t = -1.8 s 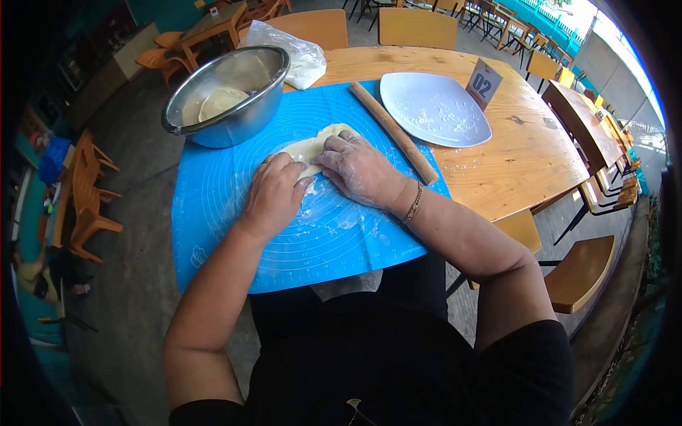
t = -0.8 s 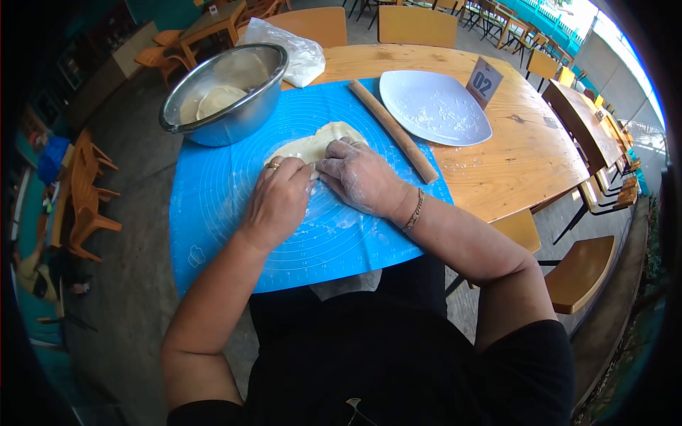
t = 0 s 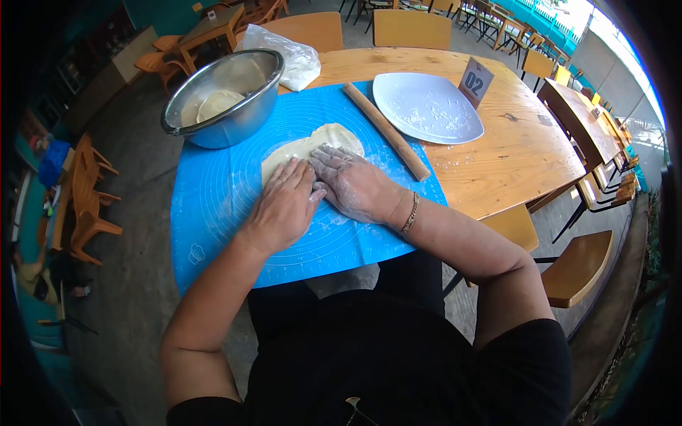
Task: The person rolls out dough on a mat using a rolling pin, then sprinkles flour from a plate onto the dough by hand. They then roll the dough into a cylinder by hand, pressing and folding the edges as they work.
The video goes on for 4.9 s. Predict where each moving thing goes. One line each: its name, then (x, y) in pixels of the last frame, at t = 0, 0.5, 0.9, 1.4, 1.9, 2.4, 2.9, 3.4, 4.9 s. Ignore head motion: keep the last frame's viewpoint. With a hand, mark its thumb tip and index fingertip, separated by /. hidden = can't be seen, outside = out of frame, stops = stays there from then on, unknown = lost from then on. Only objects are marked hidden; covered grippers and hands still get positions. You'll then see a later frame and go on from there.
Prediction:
left hand: (319, 193)/(307, 162) (334, 206)/(306, 164) (340, 216)/(308, 166) (331, 236)/(299, 179) (333, 222)/(296, 171) (325, 206)/(286, 160) (323, 204)/(287, 158) (319, 200)/(284, 155) (315, 178)/(287, 142)
right hand: (322, 187)/(312, 161) (321, 192)/(319, 159) (322, 193)/(321, 160) (342, 185)/(338, 153) unknown

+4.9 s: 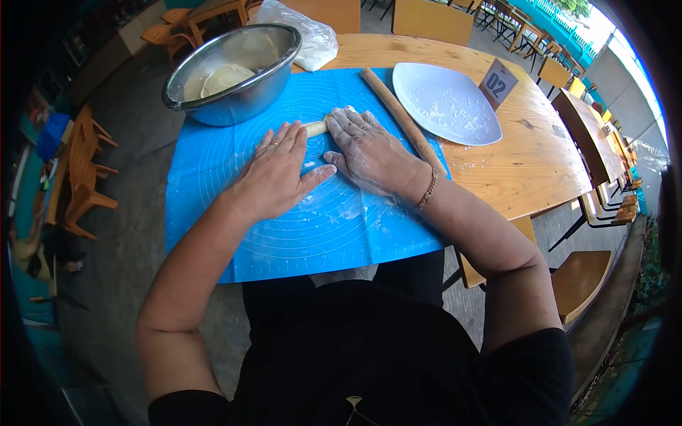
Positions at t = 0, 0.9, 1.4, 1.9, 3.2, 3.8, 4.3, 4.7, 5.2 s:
piece of pale dough: (314, 129) (314, 96) (342, 179) (333, 150) hidden (342, 214) (337, 219) (345, 213) (336, 207)
left hand: (327, 167)/(298, 125) (299, 103)/(300, 87) (324, 176)/(324, 163) (318, 150)/(313, 144) (356, 171)/(316, 131) (320, 256)/(321, 222) (314, 258)/(315, 231) (366, 286)/(340, 213) (377, 293)/(347, 209)
right hand: (328, 152)/(332, 115) (333, 88)/(331, 80) (362, 166)/(359, 164) (362, 142)/(366, 143) (336, 167)/(345, 127) (380, 240)/(367, 207) (377, 246)/(368, 213) (362, 256)/(366, 201) (356, 254)/(361, 193)

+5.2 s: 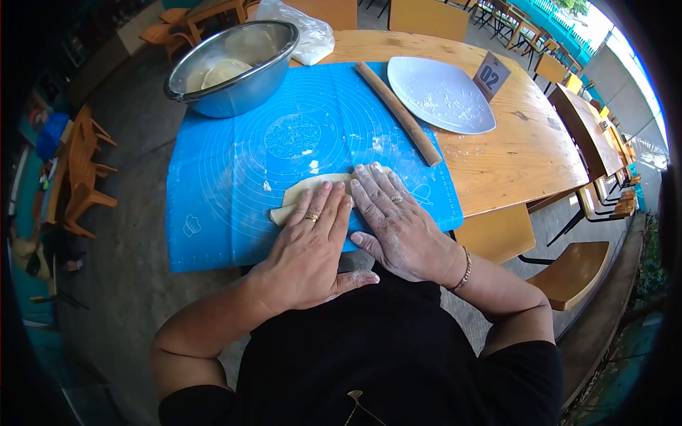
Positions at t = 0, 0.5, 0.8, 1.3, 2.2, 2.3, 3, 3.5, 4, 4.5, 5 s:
piece of pale dough: (332, 190) (337, 181) (341, 170) (342, 161) (336, 137) (341, 141) (329, 131) (332, 114) (320, 110) (322, 108) (316, 143)
left hand: (373, 274)/(343, 192) (377, 262)/(340, 178) (366, 202)/(332, 147) (365, 208)/(331, 142) (362, 156)/(323, 109) (365, 173)/(329, 115) (364, 181)/(333, 127) (353, 126)/(320, 101) (356, 122)/(324, 94) (307, 115)/(302, 105) (297, 159)/(296, 144)
right hand: (352, 236)/(357, 177) (353, 217)/(360, 162) (346, 174)/(355, 133) (350, 182)/(353, 136) (345, 144)/(349, 101) (350, 155)/(352, 105) (351, 160)/(349, 114) (338, 121)/(341, 93) (330, 122)/(334, 93) (348, 106)/(345, 103) (337, 136)/(334, 126)

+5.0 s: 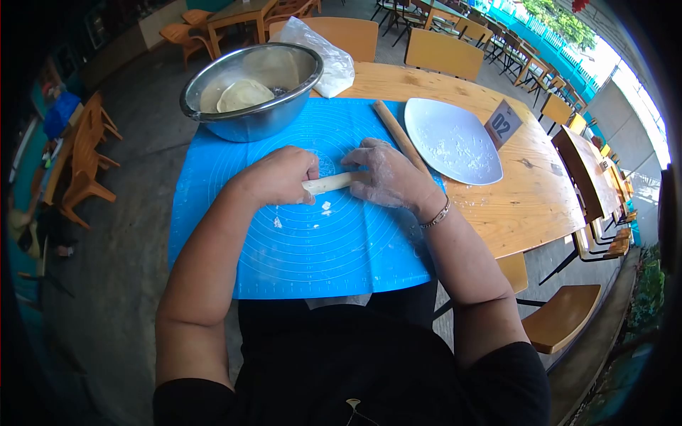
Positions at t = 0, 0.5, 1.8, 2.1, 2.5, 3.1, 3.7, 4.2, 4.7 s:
piece of pale dough: (330, 183) (320, 185) (315, 185) stops
left hand: (310, 198)/(310, 182) (306, 195)/(307, 176) (303, 196)/(304, 175) (294, 196)/(294, 178) (290, 194)/(293, 180) (288, 193)/(297, 171) (293, 186)/(298, 172) (282, 187)/(288, 173) (282, 204)/(288, 177)
right hand: (352, 179)/(348, 167) (325, 198)/(323, 178) (329, 186)/(328, 176) (329, 186)/(329, 176) (329, 187)/(330, 176) (334, 188)/(328, 177) (333, 188)/(333, 181) (335, 183)/(335, 177) (331, 190)/(332, 175)

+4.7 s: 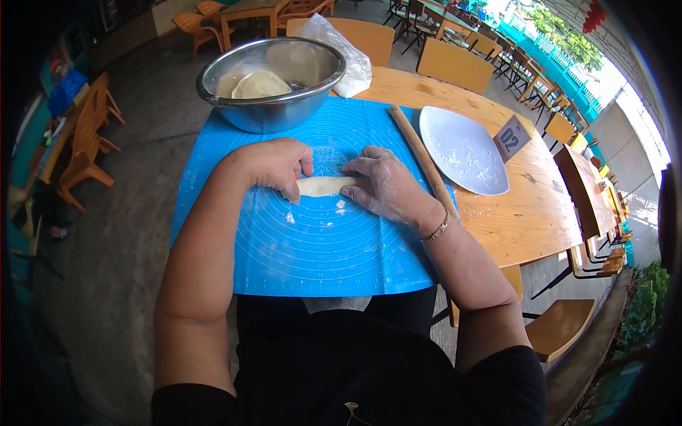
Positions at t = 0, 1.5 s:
left hand: (295, 199)/(302, 173) (315, 180)/(317, 168)
right hand: (347, 188)/(348, 174) (323, 188)/(325, 184)

